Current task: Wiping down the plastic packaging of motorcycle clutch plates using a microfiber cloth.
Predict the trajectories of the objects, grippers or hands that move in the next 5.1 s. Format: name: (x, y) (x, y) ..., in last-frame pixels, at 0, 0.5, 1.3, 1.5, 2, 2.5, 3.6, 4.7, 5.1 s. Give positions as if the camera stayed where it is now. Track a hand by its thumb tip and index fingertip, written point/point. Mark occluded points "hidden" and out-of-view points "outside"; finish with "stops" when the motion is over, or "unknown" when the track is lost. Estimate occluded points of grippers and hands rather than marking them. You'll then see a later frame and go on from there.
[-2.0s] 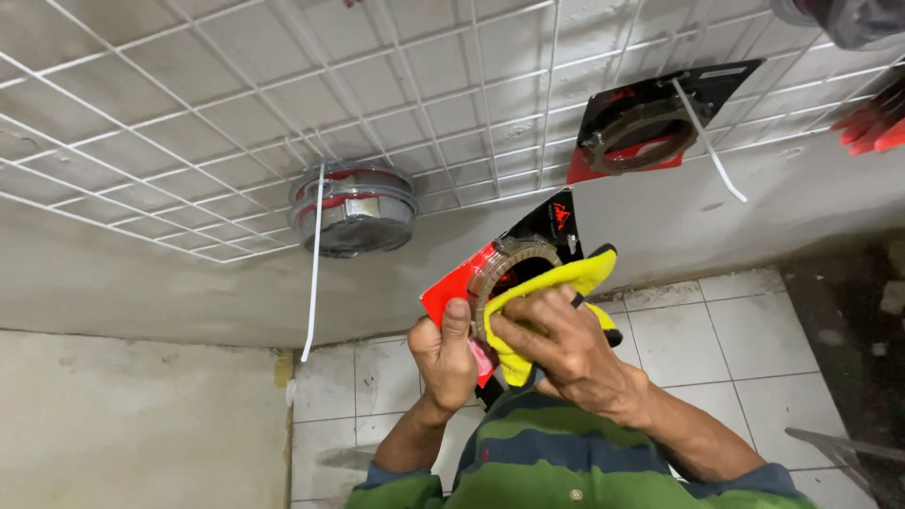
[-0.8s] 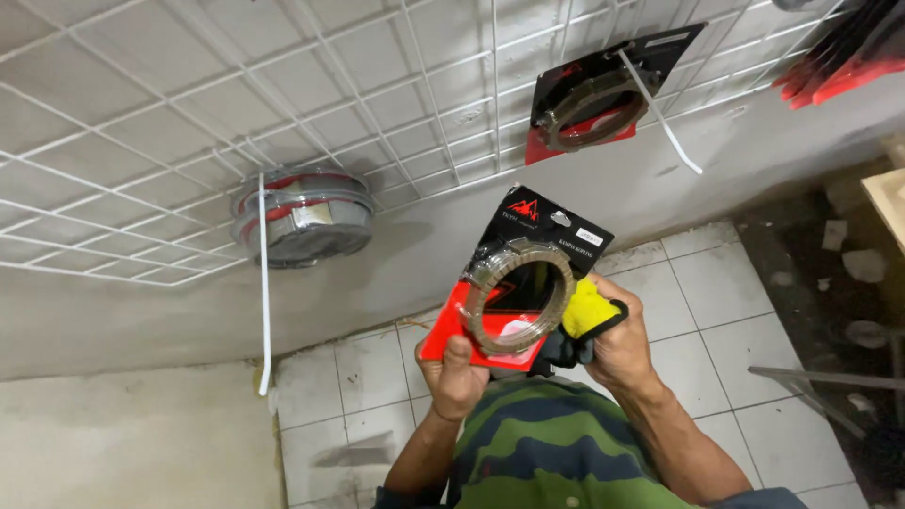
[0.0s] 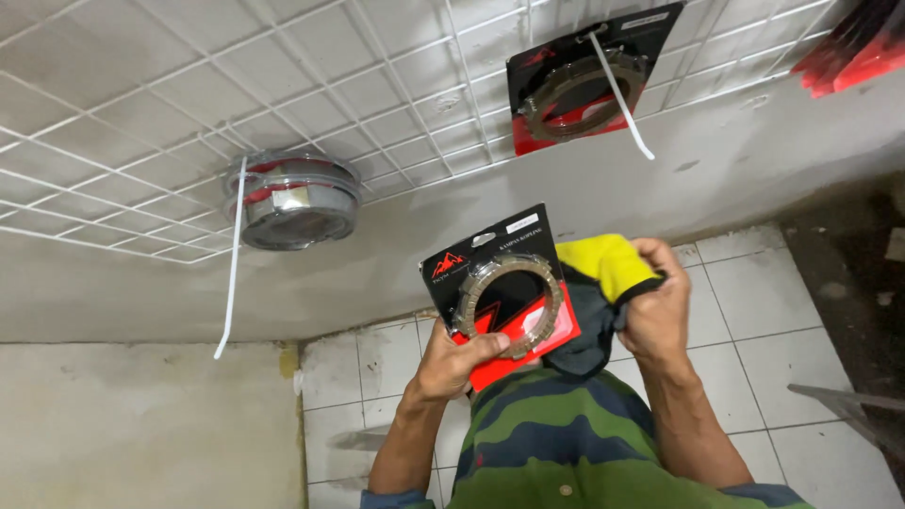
red and black clutch plate package: (502, 296) (529, 284) (532, 294) (528, 292) (528, 271) (540, 286) (530, 295) (511, 296) (508, 298)
yellow and gray microfiber cloth: (600, 290) (581, 258) (567, 271) (611, 285) (556, 328) (560, 308) (576, 290) (549, 296) (566, 313)
left hand: (519, 337)/(517, 303) (555, 344)/(545, 334) (554, 363)/(562, 340) (540, 355)/(549, 328) (549, 346)/(536, 321) (558, 360)/(526, 273) (542, 364)/(548, 362) (536, 371)/(537, 344) (533, 371)/(531, 357)
right hand: (620, 252)/(622, 247) (540, 309)/(539, 269) (543, 284)/(555, 254) (586, 274)/(600, 246) (522, 357)/(533, 323) (537, 331)/(546, 289) (557, 288)/(574, 267) (545, 321)/(522, 276) (549, 308)/(557, 263)

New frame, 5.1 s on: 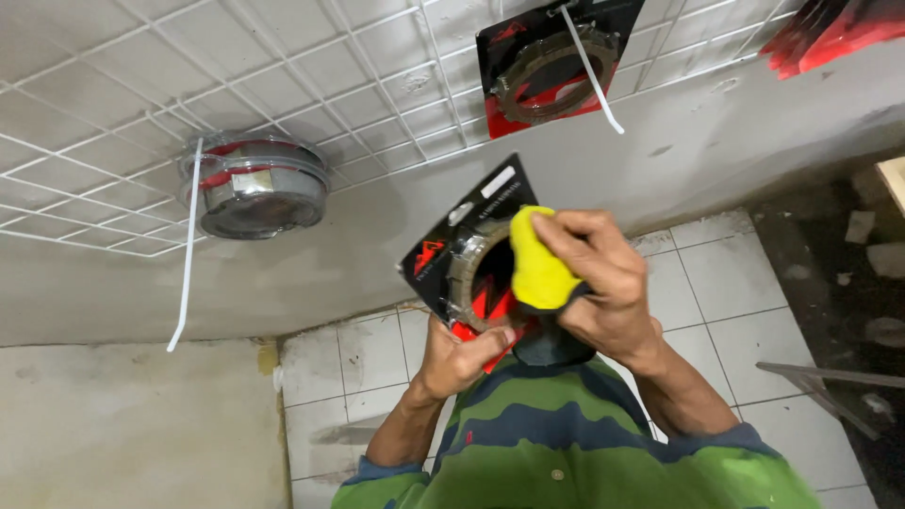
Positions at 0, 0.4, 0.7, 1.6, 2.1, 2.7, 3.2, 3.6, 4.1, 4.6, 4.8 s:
red and black clutch plate package: (486, 264) (505, 276) (506, 266) (507, 245) (503, 253) (471, 254) (471, 257) (477, 259) (475, 249) (478, 254) (503, 252)
yellow and gray microfiber cloth: (542, 274) (564, 277) (529, 306) (499, 272) (522, 299) (513, 264) (509, 268) (515, 260) (525, 285) (511, 314) (524, 272)
left hand: (510, 336)/(508, 322) (527, 342)/(535, 326) (514, 346)/(520, 333) (519, 344)/(516, 293) (474, 315)/(506, 273) (424, 285)/(467, 238) (437, 286)/(495, 259) (447, 286)/(484, 241) (446, 283)/(463, 237) (448, 288)/(461, 240) (467, 296)/(498, 277)
right hand: (526, 271)/(532, 223) (529, 253)/(534, 240) (500, 301)/(498, 272) (497, 286)/(475, 264) (508, 317)/(494, 301) (536, 278)/(505, 252) (521, 289)/(501, 252) (515, 284)/(495, 254) (520, 310)/(499, 284) (498, 320)/(493, 312) (531, 346)/(481, 282)

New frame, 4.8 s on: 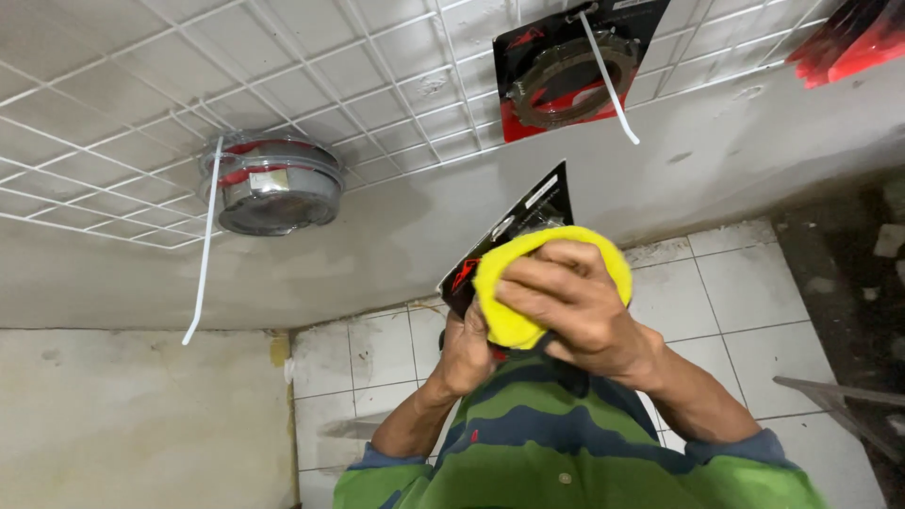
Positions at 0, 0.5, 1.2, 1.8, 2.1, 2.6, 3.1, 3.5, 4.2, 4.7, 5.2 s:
red and black clutch plate package: (516, 259) (494, 271) (476, 261) (489, 274) (486, 281) (504, 277) (522, 269) (529, 250) (527, 243) (512, 249) (509, 244)
yellow and gray microfiber cloth: (537, 280) (545, 264) (551, 256) (550, 243) (577, 264) (548, 265) (580, 253) (575, 275) (537, 283) (553, 264) (550, 257)
left hand: (479, 301)/(511, 283) (472, 291)/(509, 251) (448, 295)/(476, 247) (471, 306)/(488, 251) (457, 307)/(489, 254) (479, 309)/(503, 254) (506, 295)/(528, 247) (497, 276)/(523, 226) (483, 286)/(499, 248) (482, 285)/(500, 237) (475, 272)/(499, 224)
right hand: (543, 354)/(494, 289) (525, 272)/(531, 234) (541, 250)/(548, 239) (542, 234)/(541, 216) (567, 239)/(565, 247) (536, 256)/(541, 237) (560, 263)/(569, 223) (563, 306)/(572, 260) (538, 296)/(518, 274) (568, 277)/(541, 243) (570, 266)/(549, 230)

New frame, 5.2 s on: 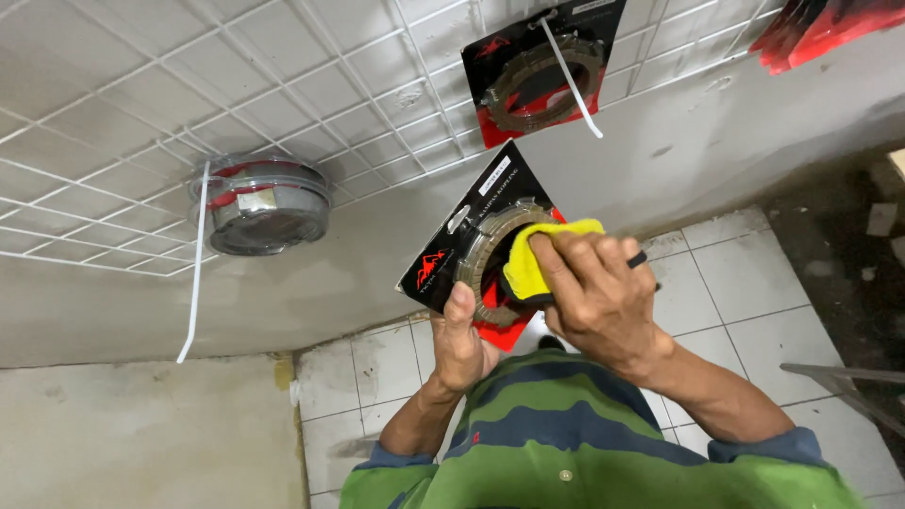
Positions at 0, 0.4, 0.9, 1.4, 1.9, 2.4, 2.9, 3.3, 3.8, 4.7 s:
red and black clutch plate package: (495, 250) (488, 255) (494, 254) (491, 253) (483, 255) (473, 255) (497, 266) (513, 260) (499, 251) (525, 277)
yellow and gray microfiber cloth: (537, 260) (524, 267) (521, 281) (522, 296) (564, 291) (556, 297) (551, 267) (536, 286) (562, 299) (530, 290)
left hand: (462, 280)/(484, 231) (458, 293)/(474, 240) (459, 287)/(483, 235) (453, 298)/(460, 246) (447, 296)/(457, 247) (429, 291)/(456, 244) (465, 289)/(503, 244) (470, 271)/(512, 243) (453, 273)/(478, 237) (492, 296)/(530, 294)
right hand: (558, 268)/(534, 234) (546, 279)/(527, 240) (538, 294)/(510, 258) (532, 321)/(494, 288) (531, 310)/(514, 285) (563, 303)/(534, 289) (532, 248)/(524, 229) (526, 294)/(513, 284) (540, 310)/(516, 299) (522, 280)/(513, 263)

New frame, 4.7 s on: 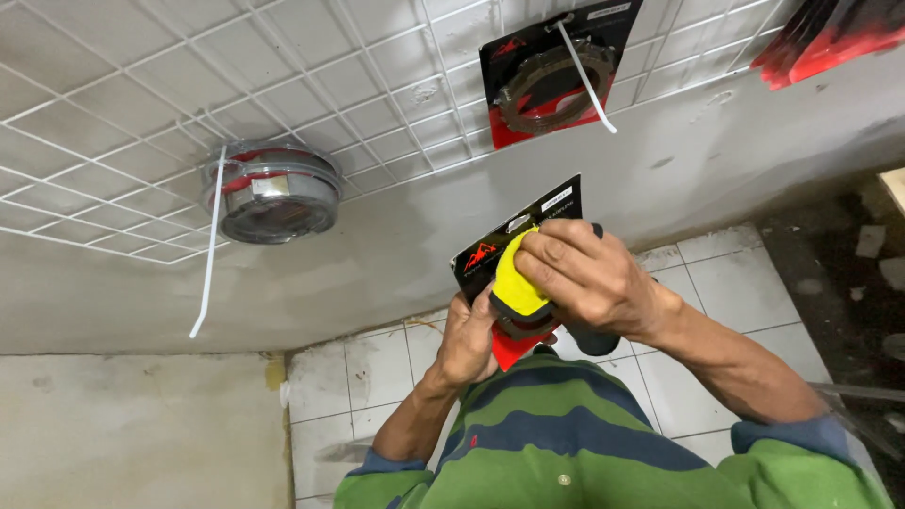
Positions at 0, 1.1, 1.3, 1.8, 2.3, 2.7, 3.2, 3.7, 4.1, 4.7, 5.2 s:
red and black clutch plate package: (525, 271) (503, 273) (498, 272) (488, 266) (481, 245) (452, 248) (533, 269) (535, 283) (537, 280) (540, 286) (544, 286)
yellow and gray microfiber cloth: (530, 280) (558, 256) (569, 261) (574, 251) (563, 262) (561, 295) (598, 287) (624, 274) (557, 246) (554, 253) (549, 260)
left hand: (492, 289)/(530, 288) (481, 296)/(500, 254) (467, 295)/(495, 252) (459, 285)/(496, 247) (454, 278)/(467, 232) (420, 291)/(433, 236) (468, 352)/(466, 262) (519, 323)/(504, 321) (530, 319)/(517, 332) stops
right hand: (523, 269)/(514, 254) (555, 244)/(548, 235) (540, 244)/(555, 236) (553, 223)/(566, 229) (537, 263)/(524, 247) (592, 245)/(594, 237) (590, 257)/(595, 256) (598, 259)/(635, 230) (532, 302)/(521, 256) (554, 268)/(541, 268) (557, 267)/(540, 273)

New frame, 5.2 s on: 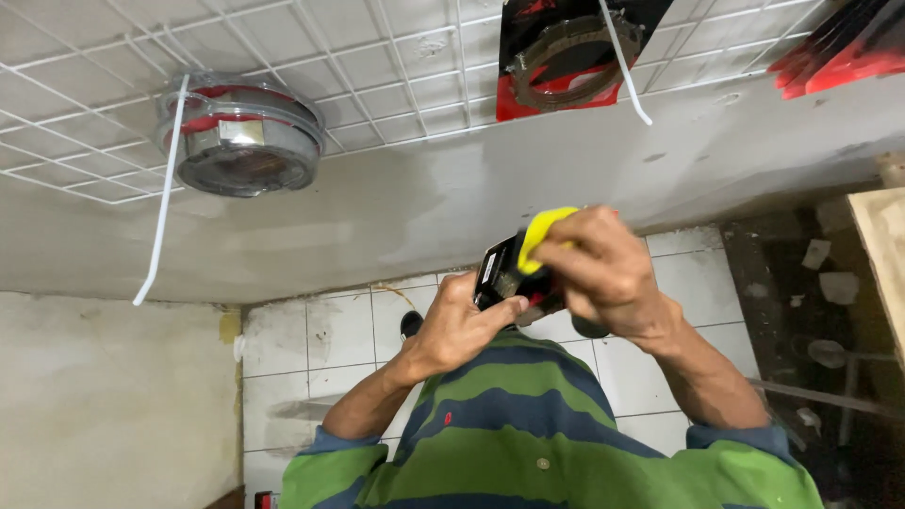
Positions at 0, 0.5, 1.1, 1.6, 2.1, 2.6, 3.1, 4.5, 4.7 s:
red and black clutch plate package: (537, 267) (540, 262) (525, 254) (500, 232) (509, 238) (519, 261) (516, 275) (500, 241) (505, 243)
yellow and gray microfiber cloth: (549, 242) (560, 229) (574, 260) (570, 240) (595, 255) (575, 276) (570, 272) (517, 306) (508, 280)
left hand: (521, 304)/(507, 312) (523, 299)/(513, 305) (519, 287)/(509, 285) (491, 265)/(487, 276) (492, 282)/(470, 311) (506, 300)/(485, 320) (520, 305)/(495, 330) (483, 280)/(477, 309) (489, 285)/(485, 315)
right hand: (557, 250)/(537, 255) (555, 245)/(533, 244) (532, 300)/(506, 284) (552, 266)/(536, 237) (631, 254)/(638, 198) (587, 230)/(573, 223) (568, 236)/(554, 248) (532, 299)/(519, 282) (523, 271)/(501, 242)

